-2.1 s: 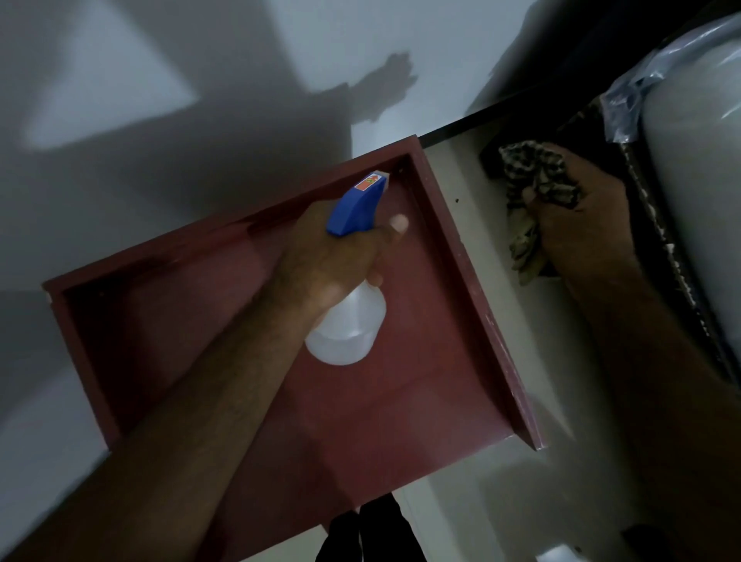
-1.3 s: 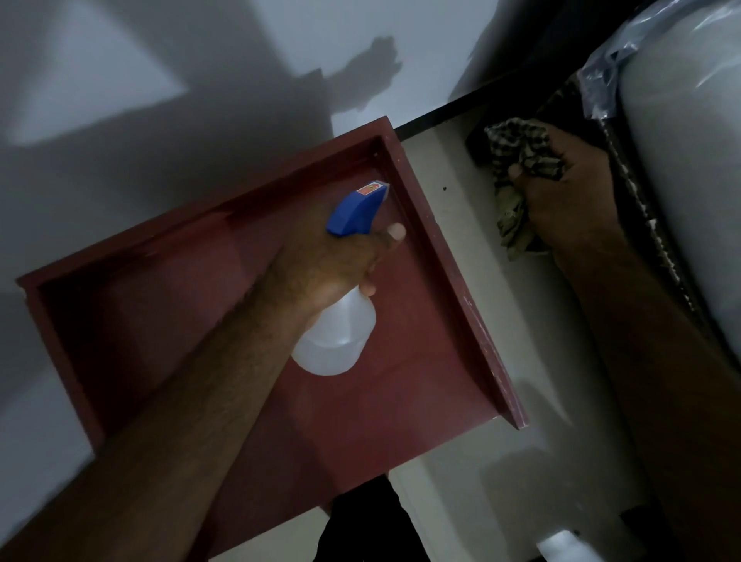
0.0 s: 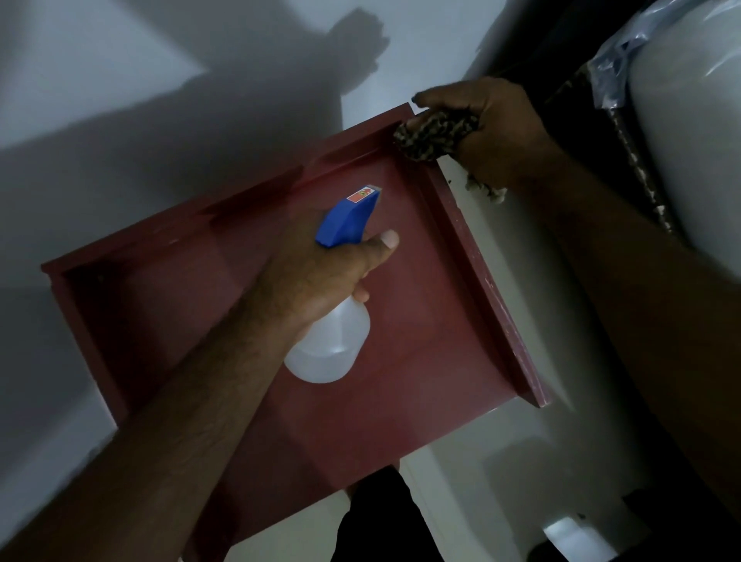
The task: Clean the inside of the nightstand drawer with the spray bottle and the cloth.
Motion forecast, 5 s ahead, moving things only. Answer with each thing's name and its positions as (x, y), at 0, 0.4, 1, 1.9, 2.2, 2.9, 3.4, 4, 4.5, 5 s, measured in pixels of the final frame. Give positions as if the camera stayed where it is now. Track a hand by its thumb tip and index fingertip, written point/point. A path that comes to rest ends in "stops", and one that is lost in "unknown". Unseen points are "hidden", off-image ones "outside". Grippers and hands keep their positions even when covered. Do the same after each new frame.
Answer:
translucent spray bottle with blue nozzle: (335, 291) (340, 296) (341, 304) (342, 341) (351, 346) (371, 357) (376, 371) (385, 386) (390, 394) (401, 396)
checkered cloth: (440, 139) (439, 124) (458, 170) (457, 168) (476, 204) (484, 217) (488, 229) (496, 239) (493, 227) (495, 242)
left hand: (396, 230)/(367, 252) (403, 236)/(375, 254) (406, 245)/(374, 265) (411, 287)/(370, 301) (418, 290)/(372, 303) (435, 301)/(388, 314) (439, 314)/(398, 327) (448, 328)/(406, 342) (451, 336)/(412, 350) (463, 340)/(422, 355)
right hand: (460, 151)/(422, 99) (447, 133)/(415, 68) (446, 192)/(437, 139) (444, 195)/(440, 133) (463, 223)/(460, 168) (468, 232)/(462, 177) (476, 245)/(472, 203) (483, 254)/(483, 195) (472, 245)/(479, 189) (477, 256)/(482, 206)

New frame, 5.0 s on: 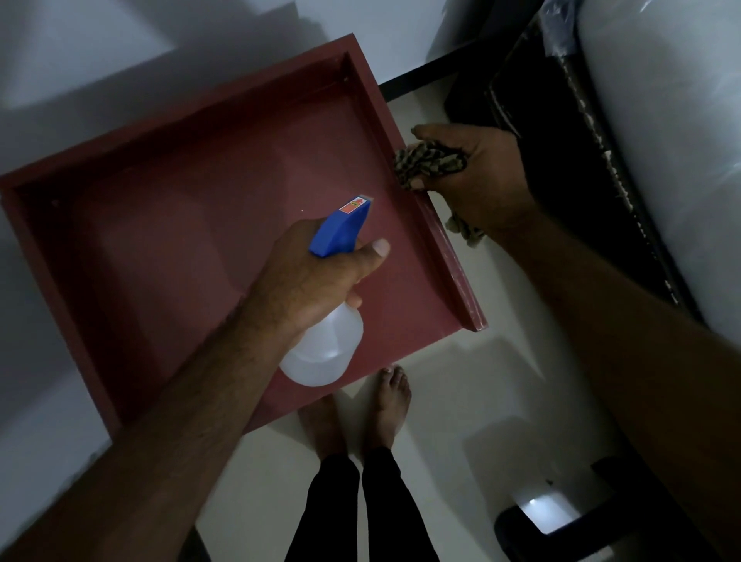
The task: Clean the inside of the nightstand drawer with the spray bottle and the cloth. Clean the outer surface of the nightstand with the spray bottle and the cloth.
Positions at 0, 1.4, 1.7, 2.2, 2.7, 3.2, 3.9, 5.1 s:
translucent spray bottle with blue nozzle: (329, 297) (322, 340) (327, 352) (336, 366) (340, 386) (354, 431) (366, 478) outside
checkered cloth: (433, 167) (460, 240) (457, 234) (466, 243) (472, 264) (480, 288) (498, 325) (433, 529)
left hand: (386, 240)/(353, 263) (384, 284)/(349, 303) (388, 300)/(353, 314) (399, 318)/(363, 332) (407, 342)/(368, 344) (423, 395)/(374, 387) (422, 425)/(387, 437) outside
right hand: (415, 180)/(421, 131) (455, 248)/(458, 201) (451, 250)/(458, 197) (455, 254)/(457, 196) (468, 275)/(466, 220) (480, 297)/(476, 244) (505, 334)/(506, 290) (418, 523)/(411, 490)

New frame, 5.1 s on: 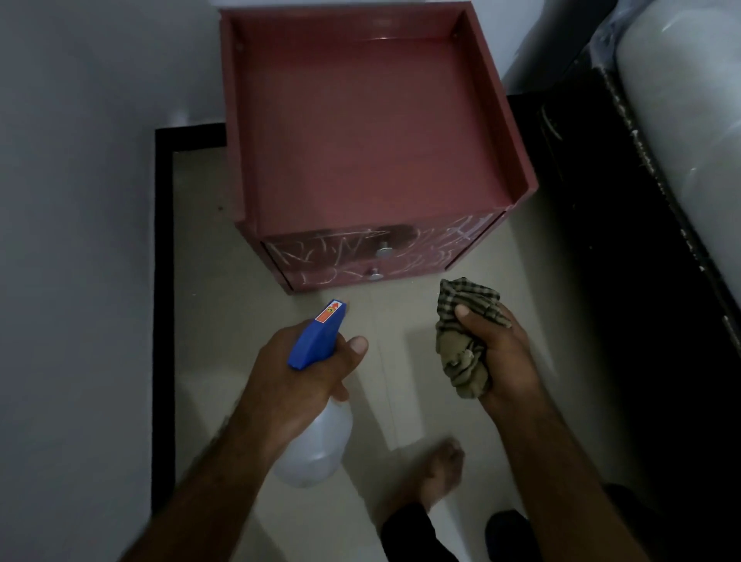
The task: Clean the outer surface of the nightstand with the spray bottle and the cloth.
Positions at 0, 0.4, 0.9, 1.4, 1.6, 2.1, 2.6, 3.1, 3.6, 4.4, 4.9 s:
translucent spray bottle with blue nozzle: (316, 396) (277, 431) (287, 409) (269, 397) (263, 395) (268, 377) (265, 376) (275, 385) (257, 394) (238, 408) (233, 410)
checkered cloth: (465, 330) (419, 319) (423, 294) (392, 317) (386, 315) (403, 314) (406, 314) (396, 314) (336, 274) (306, 263) (294, 258)
left hand: (358, 341)/(337, 368) (311, 377)/(301, 396) (305, 370)/(303, 376) (278, 349)/(270, 358) (273, 347)/(264, 355) (271, 332)/(266, 341) (270, 330)/(262, 341) (283, 339)/(274, 346) (261, 350)/(254, 356) (242, 371)/(238, 363) (237, 372)/(234, 368)
right hand: (455, 313)/(451, 298) (413, 308)/(414, 293) (426, 289)/(420, 270) (391, 316)/(384, 296) (386, 314)/(377, 297) (402, 312)/(400, 294) (411, 311)/(407, 290) (404, 307)/(395, 286) (321, 281)/(339, 255) (305, 263)/(329, 238) (295, 258)/(312, 229)

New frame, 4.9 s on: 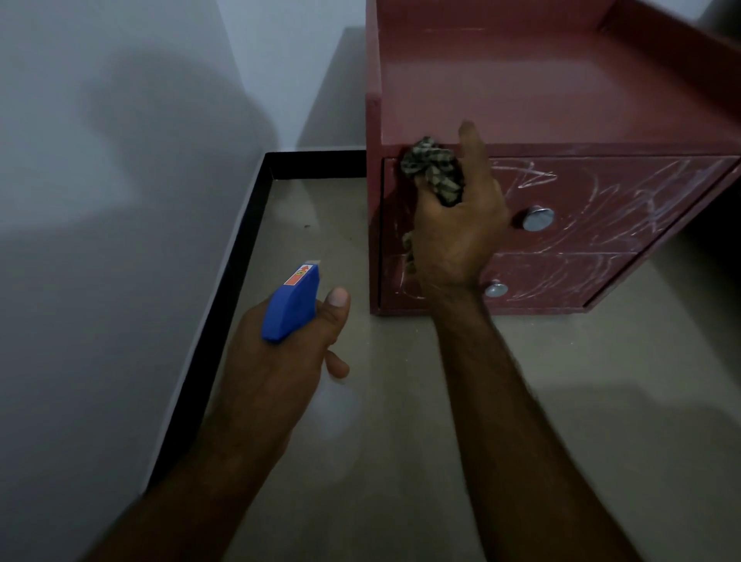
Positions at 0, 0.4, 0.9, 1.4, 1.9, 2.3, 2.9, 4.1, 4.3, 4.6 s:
translucent spray bottle with blue nozzle: (313, 372) (308, 375) (306, 378) (304, 379) (316, 384) (332, 382) (350, 368) (419, 289) (407, 292) (382, 285)
checkered cloth: (432, 177) (401, 178) (394, 186) (390, 196) (420, 258) (434, 250) (458, 243) (534, 268) (524, 255) (440, 174)
left hand: (340, 290)/(329, 298) (337, 290)/(327, 301) (334, 294)/(324, 305) (336, 297)/(320, 296) (348, 301)/(335, 304) (363, 300)/(347, 302) (381, 288)/(366, 293) (458, 209)/(441, 226) (444, 212)/(430, 225) (415, 203)/(407, 210)
right hand: (433, 179)/(473, 123) (408, 180)/(426, 121) (394, 190)/(426, 146) (384, 200)/(426, 156) (424, 250)/(442, 233) (455, 254)/(440, 239) (463, 231)/(505, 215) (529, 263)/(575, 246) (508, 246)/(576, 218) (437, 190)/(479, 132)

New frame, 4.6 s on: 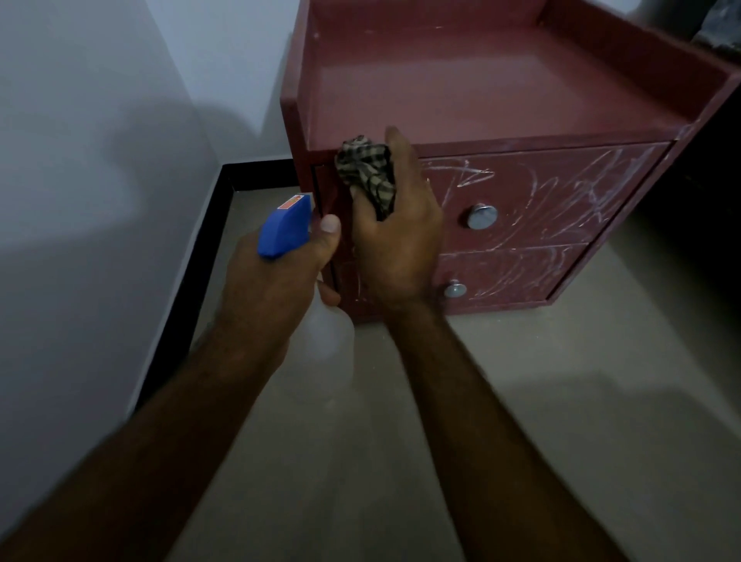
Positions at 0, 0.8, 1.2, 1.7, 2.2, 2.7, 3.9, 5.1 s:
translucent spray bottle with blue nozzle: (306, 299) (304, 308) (329, 312) (341, 309) (387, 299) (413, 277) (417, 286) (454, 287)
checkered cloth: (368, 177) (424, 176) (435, 176) (441, 173) (461, 181) (475, 182) (560, 195) (523, 173)
left hand: (334, 211)/(325, 219) (340, 218)/(331, 214) (369, 219)/(348, 226) (376, 221)/(362, 227) (416, 217)/(403, 232) (442, 197)/(433, 214) (444, 201)/(430, 220) (497, 218)/(477, 242)
right hand: (367, 195)/(402, 132) (416, 183)/(470, 131) (427, 183)/(481, 127) (432, 181)/(483, 126) (447, 190)/(500, 141) (463, 186)/(520, 134) (561, 180)/(624, 176) (513, 177)/(576, 132)

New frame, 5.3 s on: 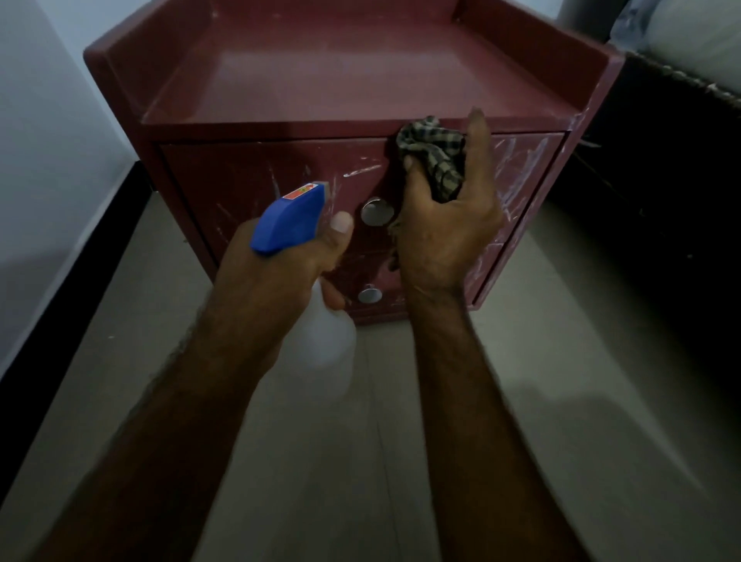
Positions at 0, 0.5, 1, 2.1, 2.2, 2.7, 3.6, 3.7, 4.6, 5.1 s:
translucent spray bottle with blue nozzle: (306, 298) (332, 286) (346, 289) (387, 276) (389, 276) (392, 282) (390, 300) (395, 304) (366, 312) (357, 308)
checkered cloth: (432, 161) (463, 158) (503, 157) (536, 146) (554, 150) (601, 136) (601, 140) (585, 177) (512, 177) (495, 184)
left hand: (351, 214)/(334, 239) (380, 202)/(363, 230) (404, 196)/(398, 188) (441, 191)/(420, 173) (445, 190)/(420, 178) (447, 198)/(428, 184) (448, 219)/(433, 221) (455, 225)/(433, 240) (416, 232)/(405, 229) (404, 233)/(395, 233)
right hand: (416, 161)/(479, 119) (452, 163)/(514, 120) (481, 158)/(550, 118) (520, 147)/(597, 101) (542, 149)/(624, 111) (583, 133)/(673, 100) (582, 146)/(671, 110) (568, 175)/(646, 142) (503, 181)/(576, 139) (486, 190)/(546, 142)

